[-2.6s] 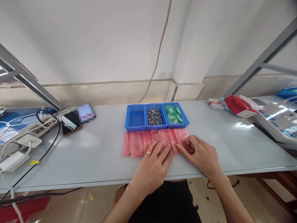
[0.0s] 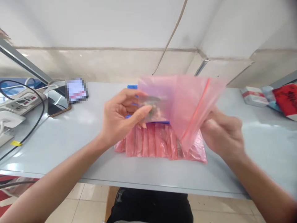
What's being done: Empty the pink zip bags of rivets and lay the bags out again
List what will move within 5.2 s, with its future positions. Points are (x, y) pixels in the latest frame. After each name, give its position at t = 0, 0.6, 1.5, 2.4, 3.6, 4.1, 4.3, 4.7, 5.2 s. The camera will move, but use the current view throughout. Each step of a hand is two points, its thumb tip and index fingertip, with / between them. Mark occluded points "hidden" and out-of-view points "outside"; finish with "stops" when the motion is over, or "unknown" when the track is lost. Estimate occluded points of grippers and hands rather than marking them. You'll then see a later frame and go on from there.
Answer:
pink zip bag: (179, 107) (139, 97) (141, 95) (141, 95) (141, 95) (141, 95) (141, 95) (141, 95) hidden
pink zip bag: (195, 151) (195, 151) (195, 151) (168, 138) (167, 109) (179, 100) (170, 107) (159, 123) (140, 104)
left hand: (151, 109)/(147, 98) (135, 93)/(131, 75) (152, 120)/(158, 105) (179, 159)/(183, 115) (141, 99)/(133, 104) (143, 107)/(139, 104) (149, 113)/(145, 109) (159, 123)/(158, 112) (136, 100)/(137, 84)

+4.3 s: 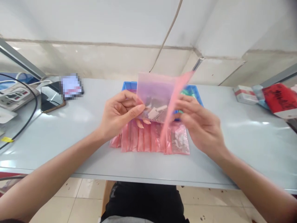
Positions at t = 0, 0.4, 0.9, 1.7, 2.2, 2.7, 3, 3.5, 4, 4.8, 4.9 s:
pink zip bag: (163, 102) (153, 118) (135, 100) stops
pink zip bag: (180, 139) (180, 139) (180, 139) (180, 139) (168, 138) (166, 137) (167, 138) (160, 149) (171, 109) (172, 119) (168, 130)
left hand: (143, 108)/(140, 105) (153, 118)/(152, 108) (131, 96)/(133, 80) (141, 113)/(142, 108) (140, 117)/(147, 115) (140, 118)/(148, 117) (145, 127)/(152, 130) (158, 151)/(172, 125) (141, 113)/(145, 108) (147, 119)/(146, 112) (147, 121)/(147, 119)
right hand: (184, 115)/(172, 108) (170, 124)/(166, 112) (175, 121)/(168, 122) (167, 139)/(161, 127) (162, 137)/(159, 127) (174, 138)/(165, 138) (183, 135)/(176, 143) (192, 153)/(177, 154) (191, 121)/(203, 90) (171, 134)/(177, 122) (166, 143)/(176, 125)

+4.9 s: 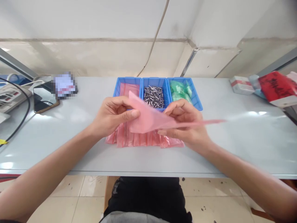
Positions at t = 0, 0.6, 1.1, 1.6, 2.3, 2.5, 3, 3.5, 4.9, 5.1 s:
pink zip bag: (160, 120) (165, 100) (159, 103) (158, 102) (163, 115) (141, 98) (130, 92) (128, 89) stops
left hand: (140, 113)/(140, 111) (132, 99)/(130, 97) (126, 107)/(134, 115) (118, 104)/(121, 110) (150, 136)/(159, 127) (131, 104)/(134, 98) (131, 100)/(136, 92) (137, 105)/(138, 100) (138, 110)/(147, 102) (139, 109)/(148, 102)
right hand: (159, 134)/(169, 115) (176, 112)/(177, 105) (188, 105)/(191, 100) (181, 109)/(186, 101) (167, 120)/(165, 92) (176, 121)/(168, 87) (163, 127)/(155, 111) (161, 129)/(153, 120) (134, 158)/(122, 135) (130, 160)/(117, 138)

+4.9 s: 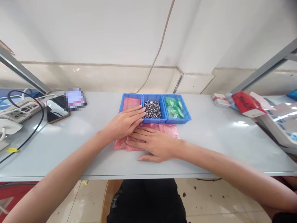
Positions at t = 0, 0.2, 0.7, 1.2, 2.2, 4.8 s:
pink zip bag: (170, 132) (170, 132) (168, 136) (167, 140) (152, 118) (155, 118)
left hand: (142, 120)/(148, 114) (142, 119)/(149, 113) (144, 122)/(148, 115) (145, 121)/(150, 114) (145, 122)/(143, 114) (145, 118)/(137, 110)
right hand: (139, 161)/(128, 142) (135, 163)/(124, 144) (154, 136)/(157, 137) (166, 137)/(153, 130) (171, 130)/(172, 117) (168, 137)/(161, 116)

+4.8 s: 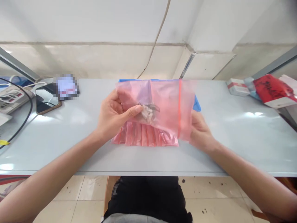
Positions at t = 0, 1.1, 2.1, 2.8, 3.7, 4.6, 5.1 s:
pink zip bag: (155, 108) (142, 125) (129, 95) stops
pink zip bag: (167, 139) (167, 139) (167, 139) (167, 139) (167, 135) (158, 134) (162, 100)
left hand: (142, 109)/(134, 99) (135, 105)/(144, 107) (129, 99)/(132, 95) (133, 105)/(137, 102) (136, 111)/(143, 99) (152, 149)/(159, 99) (135, 115)/(139, 107)
right hand: (172, 133)/(164, 106) (171, 124)/(165, 125) (170, 121)/(161, 122) (171, 127)/(162, 128) (157, 149)/(147, 126) (185, 136)/(169, 145) (203, 110)/(193, 107)

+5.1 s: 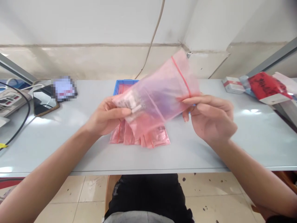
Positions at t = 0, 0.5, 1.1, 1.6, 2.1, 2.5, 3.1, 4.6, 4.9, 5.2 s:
pink zip bag: (155, 98) (152, 100) (150, 96) (156, 89) (145, 105) (149, 97) (126, 92) (128, 90) stops
left hand: (131, 114)/(136, 106) (135, 108)/(134, 90) (134, 104)/(127, 109) (131, 94)/(129, 93) (134, 96)/(131, 91) (138, 99)/(134, 84) (125, 93)/(122, 91) (135, 104)/(135, 96) stops
right hand: (197, 107)/(187, 104) (173, 110)/(173, 96) (174, 99)/(174, 93) (180, 97)/(180, 97) (173, 109)/(163, 102) (167, 112)/(161, 97) (165, 115)/(156, 115) (158, 128)/(150, 130) (151, 154)/(140, 134) (157, 135)/(144, 128)

